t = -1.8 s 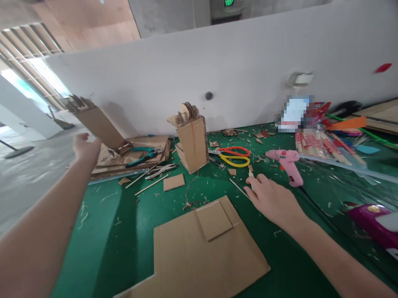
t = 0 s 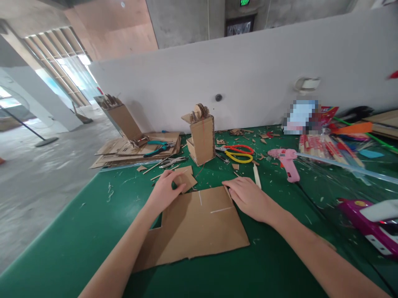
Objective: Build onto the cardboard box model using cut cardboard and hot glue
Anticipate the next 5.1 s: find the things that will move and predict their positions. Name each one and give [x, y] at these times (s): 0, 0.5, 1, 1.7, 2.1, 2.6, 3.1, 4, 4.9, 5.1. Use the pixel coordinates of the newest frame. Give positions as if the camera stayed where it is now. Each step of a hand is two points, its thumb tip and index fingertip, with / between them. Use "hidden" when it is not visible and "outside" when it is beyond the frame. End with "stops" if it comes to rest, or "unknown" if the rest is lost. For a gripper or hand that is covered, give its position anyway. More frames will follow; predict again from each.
large notched cardboard sheet: [193, 228] [191, 235] [183, 168] [172, 149] [183, 142] [134, 119] [144, 138] [149, 140] [154, 137] [153, 138]
red and yellow scissors: [235, 153] [235, 153] [235, 153] [231, 151] [233, 149] [233, 164] [232, 196] [228, 194] [230, 198] [230, 198]
left hand: [183, 183]/[183, 173] [186, 186]/[188, 191] [157, 203]/[142, 190] [182, 188]/[176, 174] [188, 172]/[185, 164] [158, 152]/[149, 144] [166, 162]/[158, 154] [170, 166]/[165, 161] [176, 170]/[172, 162] [177, 170]/[174, 164]
right hand: [231, 190]/[221, 186] [226, 190]/[219, 186] [229, 177]/[226, 177] [236, 158]/[236, 154] [235, 152]/[236, 147] unknown

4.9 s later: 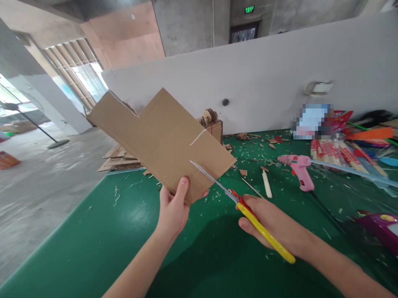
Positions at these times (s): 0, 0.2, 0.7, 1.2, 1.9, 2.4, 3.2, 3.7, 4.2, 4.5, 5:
large notched cardboard sheet: [165, 142] [164, 143] [157, 143] [166, 150] [172, 153] [176, 155] [128, 138] [199, 179] [232, 149] [193, 120] [185, 117]
red and yellow scissors: [241, 207] [241, 207] [239, 212] [242, 211] [242, 212] [242, 212] [243, 220] [278, 181] [303, 175] [274, 174] [245, 193]
left hand: [187, 176]/[181, 168] [187, 176]/[183, 170] [177, 173]/[171, 170] [186, 179]/[182, 172] [190, 182]/[188, 173] [190, 182]/[188, 174] [151, 165]/[151, 161] [176, 206]/[178, 175] [181, 223]/[201, 190] [187, 176]/[186, 176] [185, 177]/[185, 176]
right hand: [236, 219]/[246, 219] [232, 215]/[247, 219] [232, 225]/[246, 223] [231, 218]/[247, 221] [233, 218]/[246, 223] [231, 219]/[249, 227] [240, 242]/[234, 225] [265, 188]/[245, 191] [257, 166]/[250, 154] [255, 180]/[244, 182] [238, 207]/[240, 200]

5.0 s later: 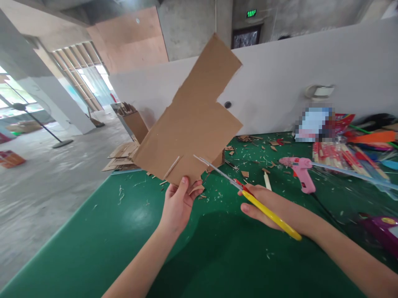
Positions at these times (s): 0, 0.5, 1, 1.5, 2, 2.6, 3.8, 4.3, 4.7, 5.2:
large notched cardboard sheet: [190, 120] [192, 131] [192, 130] [193, 130] [197, 135] [195, 128] [139, 161] [141, 159] [167, 183] [170, 207]
red and yellow scissors: [246, 194] [238, 194] [239, 195] [241, 196] [243, 200] [243, 200] hidden [248, 160] [256, 162] [256, 162]
cardboard rectangle with white edge: hidden hidden hidden hidden hidden hidden [158, 186] [175, 187] [209, 199] [213, 210]
left hand: [189, 177]/[188, 177] [194, 182]/[194, 180] [194, 183]/[194, 180] [195, 184]/[197, 182] [199, 187]/[202, 185] [197, 189]/[200, 187] [142, 190]/[134, 181] [159, 194]/[147, 184] [157, 242]/[173, 209] [161, 206]/[164, 199]
right hand: [239, 207]/[241, 200] [229, 203]/[236, 203] [231, 205]/[236, 203] [232, 203]/[246, 206] [234, 208]/[245, 211] [233, 205]/[251, 210] unknown

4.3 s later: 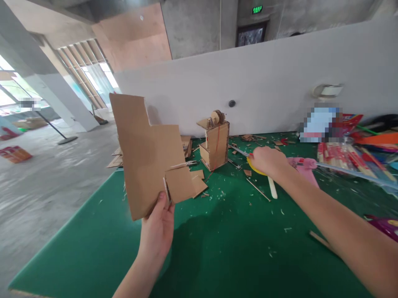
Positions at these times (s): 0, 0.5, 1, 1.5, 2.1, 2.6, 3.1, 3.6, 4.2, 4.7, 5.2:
large notched cardboard sheet: [148, 156] [174, 179] [176, 203] [156, 190] stops
red and yellow scissors: [252, 159] [260, 162] stops
cardboard rectangle with white edge: [180, 184] [214, 197] [217, 207] [231, 176] [225, 175] [224, 179] stops
left hand: [165, 190]/[153, 180] [164, 236]/[178, 205] [166, 202]/[169, 195] unknown
right hand: [246, 159]/[254, 164] [210, 188]/[203, 188] [218, 199]/[226, 208] [233, 170]/[235, 166] [225, 185]/[226, 178] [230, 185]/[231, 180] [228, 185]/[231, 175] [229, 185]/[231, 175] [234, 182]/[232, 173] [237, 182]/[234, 176] [228, 184]/[229, 178]

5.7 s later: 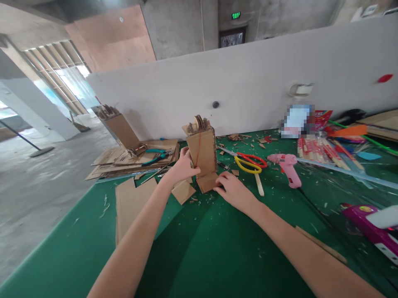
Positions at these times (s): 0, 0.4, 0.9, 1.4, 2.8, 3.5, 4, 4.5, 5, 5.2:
large notched cardboard sheet: [131, 204] [131, 204] [131, 204] [131, 204] [131, 204] [134, 227] [140, 248] [161, 263] stops
small cardboard square: [183, 192] [183, 192] [183, 192] [183, 192] [183, 192] [183, 192] [183, 192] [186, 191] [194, 190] [195, 184]
left hand: [197, 169]/[202, 156] [197, 169]/[202, 155] [198, 170]/[202, 154] [197, 170]/[202, 155] [177, 171]/[167, 150] [156, 204]/[152, 185] [155, 208]/[145, 193] [187, 199]/[185, 181] [196, 197]/[199, 186] [198, 190]/[199, 179]
right hand: [216, 188]/[216, 185] [217, 187]/[216, 183] [209, 192]/[211, 179] [206, 191]/[213, 180] stops

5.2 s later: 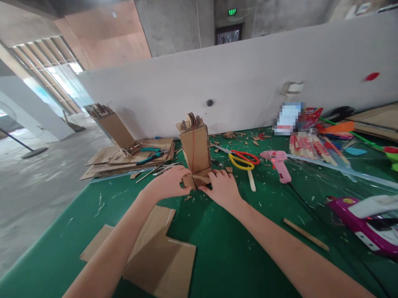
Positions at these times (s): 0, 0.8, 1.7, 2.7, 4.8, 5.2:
small cardboard square: [189, 181] [186, 176] [187, 175] [181, 184] [184, 181] [181, 180]
red and yellow scissors: [239, 158] [239, 158] [239, 158] [239, 158] hidden [231, 170]
left hand: [191, 187]/[192, 176] [197, 183]/[187, 165] [188, 182]/[180, 164] [187, 187]/[183, 175] [185, 183]/[181, 181] [182, 182]/[179, 180]

